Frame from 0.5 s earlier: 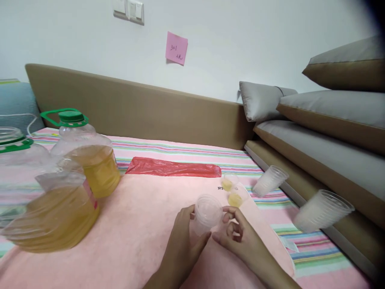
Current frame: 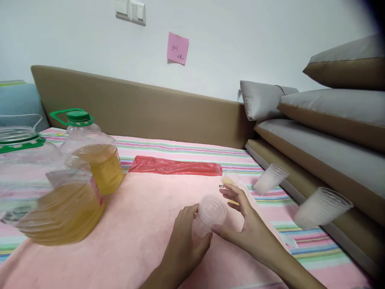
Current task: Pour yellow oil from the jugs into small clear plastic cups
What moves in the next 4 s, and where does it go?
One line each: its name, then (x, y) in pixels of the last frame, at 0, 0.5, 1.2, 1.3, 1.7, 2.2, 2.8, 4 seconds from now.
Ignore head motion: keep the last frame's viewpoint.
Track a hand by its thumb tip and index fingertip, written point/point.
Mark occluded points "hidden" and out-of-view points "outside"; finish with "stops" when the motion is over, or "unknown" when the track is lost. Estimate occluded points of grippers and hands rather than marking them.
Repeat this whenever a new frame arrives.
short stack of small clear plastic cups: (208, 217) (208, 217) (209, 218) (209, 218) (203, 217) (196, 207) (195, 206) (199, 211)
small clear plastic cup: hidden hidden hidden hidden (240, 189) (253, 212) (249, 213) (249, 214)
left hand: (207, 230)/(204, 211) (208, 232)/(204, 212) (209, 233)/(205, 213) (209, 234)/(204, 214) (205, 229)/(200, 210) (198, 218)/(191, 201) (197, 216)/(190, 200) (204, 224)/(195, 209)
right hand: (212, 225)/(225, 187) (210, 221)/(224, 185) (213, 220)/(225, 186) (214, 219)/(226, 186) (249, 190)/(264, 166) (256, 208)/(271, 192) (249, 213)/(263, 195) (244, 230)/(247, 205)

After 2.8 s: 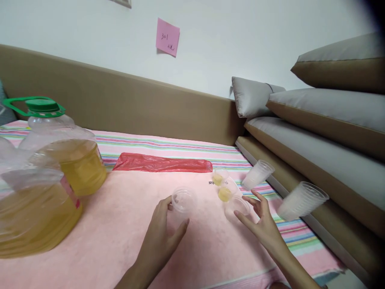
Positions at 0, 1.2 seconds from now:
left hand: (184, 216)/(178, 199) (191, 224)/(182, 208)
right hand: (236, 210)/(250, 191) (231, 229)/(234, 202)

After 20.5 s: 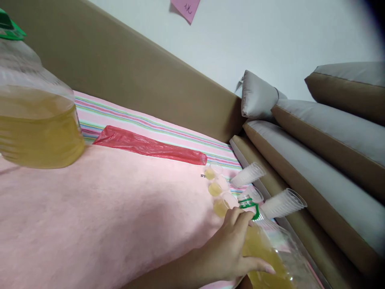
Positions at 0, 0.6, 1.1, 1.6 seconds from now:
uncapped oil jug with green handle: (271, 253) (296, 284) (196, 260) (60, 275)
left hand: outside/(259, 217) (296, 232)/(274, 195) (211, 150)/(205, 146) unknown

